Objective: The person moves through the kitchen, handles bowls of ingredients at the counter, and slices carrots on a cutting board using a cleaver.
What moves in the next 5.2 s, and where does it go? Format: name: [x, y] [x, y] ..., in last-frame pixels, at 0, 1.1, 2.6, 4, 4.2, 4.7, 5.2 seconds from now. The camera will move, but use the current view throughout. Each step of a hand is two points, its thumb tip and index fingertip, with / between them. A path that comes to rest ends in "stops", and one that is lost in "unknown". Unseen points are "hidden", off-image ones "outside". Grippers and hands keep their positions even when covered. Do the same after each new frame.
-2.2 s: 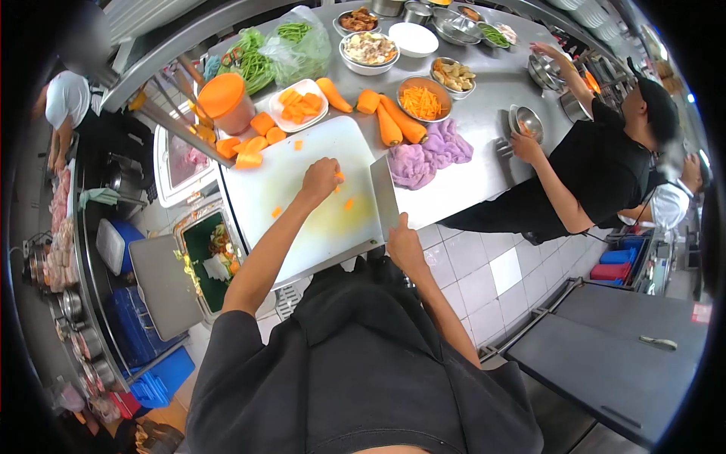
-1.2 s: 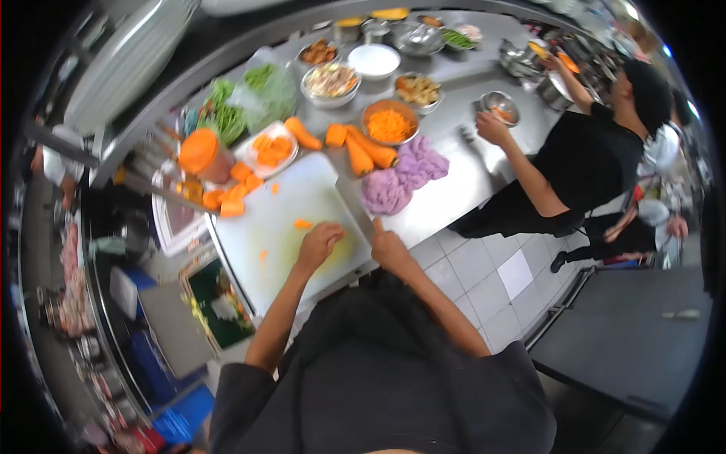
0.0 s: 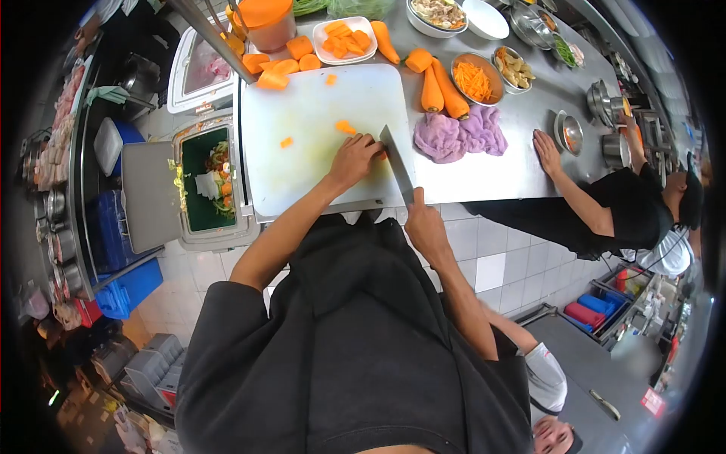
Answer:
small carrot piece: [382, 155] [362, 154] [377, 153] [376, 156] stops
left hand: [378, 150]/[380, 147] [356, 154]/[355, 142] [371, 147]/[374, 146] [366, 151]/[372, 148] stops
right hand: [415, 211]/[418, 197] [407, 209]/[416, 200] [398, 208]/[406, 198] [403, 212]/[413, 203] [405, 213]/[414, 206] [399, 215]/[407, 208] [397, 213]/[405, 206]

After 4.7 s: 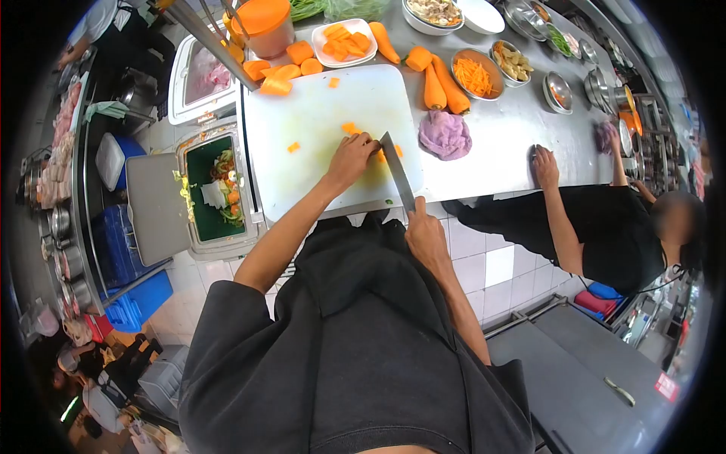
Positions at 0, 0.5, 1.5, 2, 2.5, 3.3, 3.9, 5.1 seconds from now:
steel cleaver: [398, 174] [395, 174] [392, 182] [388, 180] [385, 179] [401, 179] [382, 175] [375, 175]
small carrot piece: [352, 128] [352, 128] [352, 128] [352, 128] [352, 128] [350, 128] [363, 158] [360, 161]
left hand: [372, 149]/[375, 147] [371, 149]/[375, 147] [359, 144]/[360, 139] [361, 157]/[362, 155] [359, 156]/[363, 155] [346, 128]/[346, 122] [355, 157]/[359, 153] [353, 159]/[356, 157]
right hand: [410, 213]/[418, 205] [408, 212]/[415, 204] [407, 220]/[415, 211] [403, 218]/[410, 210] [400, 217]/[407, 210] [408, 217]/[417, 209] [396, 212]/[402, 204] [390, 214]/[397, 205]

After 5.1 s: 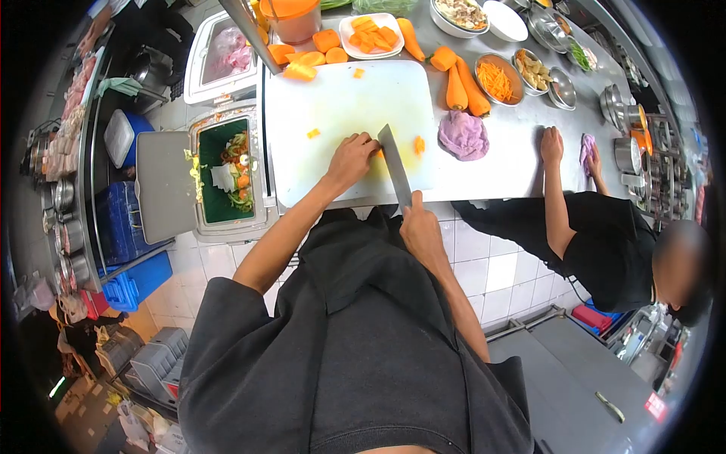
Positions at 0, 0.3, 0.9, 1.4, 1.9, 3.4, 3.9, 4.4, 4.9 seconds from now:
steel cleaver: [395, 168] [393, 169] [401, 174] [404, 172] [398, 174] [390, 181] [417, 168] [403, 171] [397, 174]
small carrot piece: [313, 133] [313, 133] [346, 145] [384, 158] [385, 160] [396, 146] hidden hidden hidden
small carrot piece: [358, 73] [358, 73] [358, 73] [358, 73] [358, 73] [361, 72] [389, 153] stops
left hand: [374, 150]/[376, 149] [373, 148]/[376, 147] [346, 145]/[349, 140] [379, 153]/[380, 151] [380, 155]/[381, 152] [361, 76]/[361, 64] [389, 149]/[384, 145] [378, 148]/[381, 147] [378, 150]/[381, 147]
right hand: [407, 208]/[415, 199] [404, 209]/[411, 199] [412, 208]/[420, 198] [412, 212]/[421, 204] [409, 216]/[416, 207] [405, 218]/[413, 209] [421, 206]/[430, 198] [408, 211]/[416, 205] [402, 215]/[411, 208]

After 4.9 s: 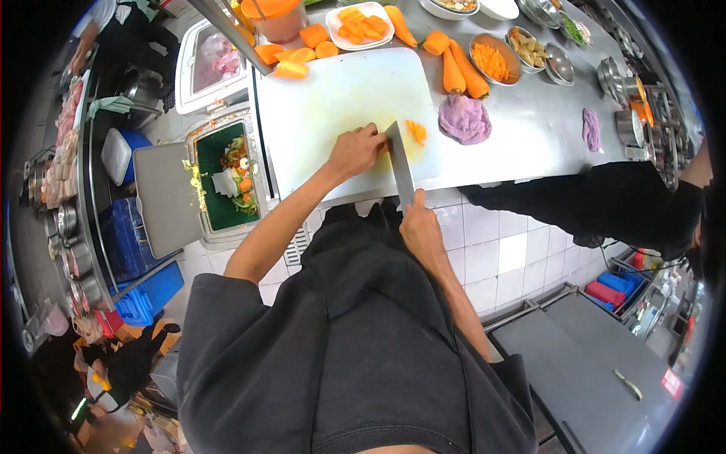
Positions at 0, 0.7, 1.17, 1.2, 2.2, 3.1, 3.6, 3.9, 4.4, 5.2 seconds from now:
steel cleaver: [400, 165] [398, 168] [413, 171] [414, 171] [410, 161] [479, 118] [537, 103] [534, 99] [505, 155] [537, 141]
orange bowl of shredded carrot: [495, 60] [495, 60] [495, 60] [495, 60] [495, 60] [495, 60] [504, 62] [495, 60] [482, 61] [463, 124]
bunch of thin carrot strips: [416, 132] [416, 132] [408, 133] [407, 133] [389, 136] [481, 64] hidden hidden hidden hidden
left hand: [379, 141]/[381, 139] [378, 142]/[379, 139] [379, 106]/[399, 122] [383, 106]/[404, 122] [403, 121]/[388, 102] [478, 77]/[495, 57] [512, 43]/[506, 34] [490, 50]/[493, 35] [467, 46]/[454, 49] [448, 99]/[435, 94]
right hand: [409, 206]/[418, 198] [406, 206]/[416, 197] [419, 201]/[421, 191] [419, 201]/[421, 191] [413, 184]/[420, 177] [476, 135]/[477, 137] [538, 121]/[536, 121] [533, 116]/[530, 115] [513, 185]/[515, 181] [538, 167]/[539, 166]

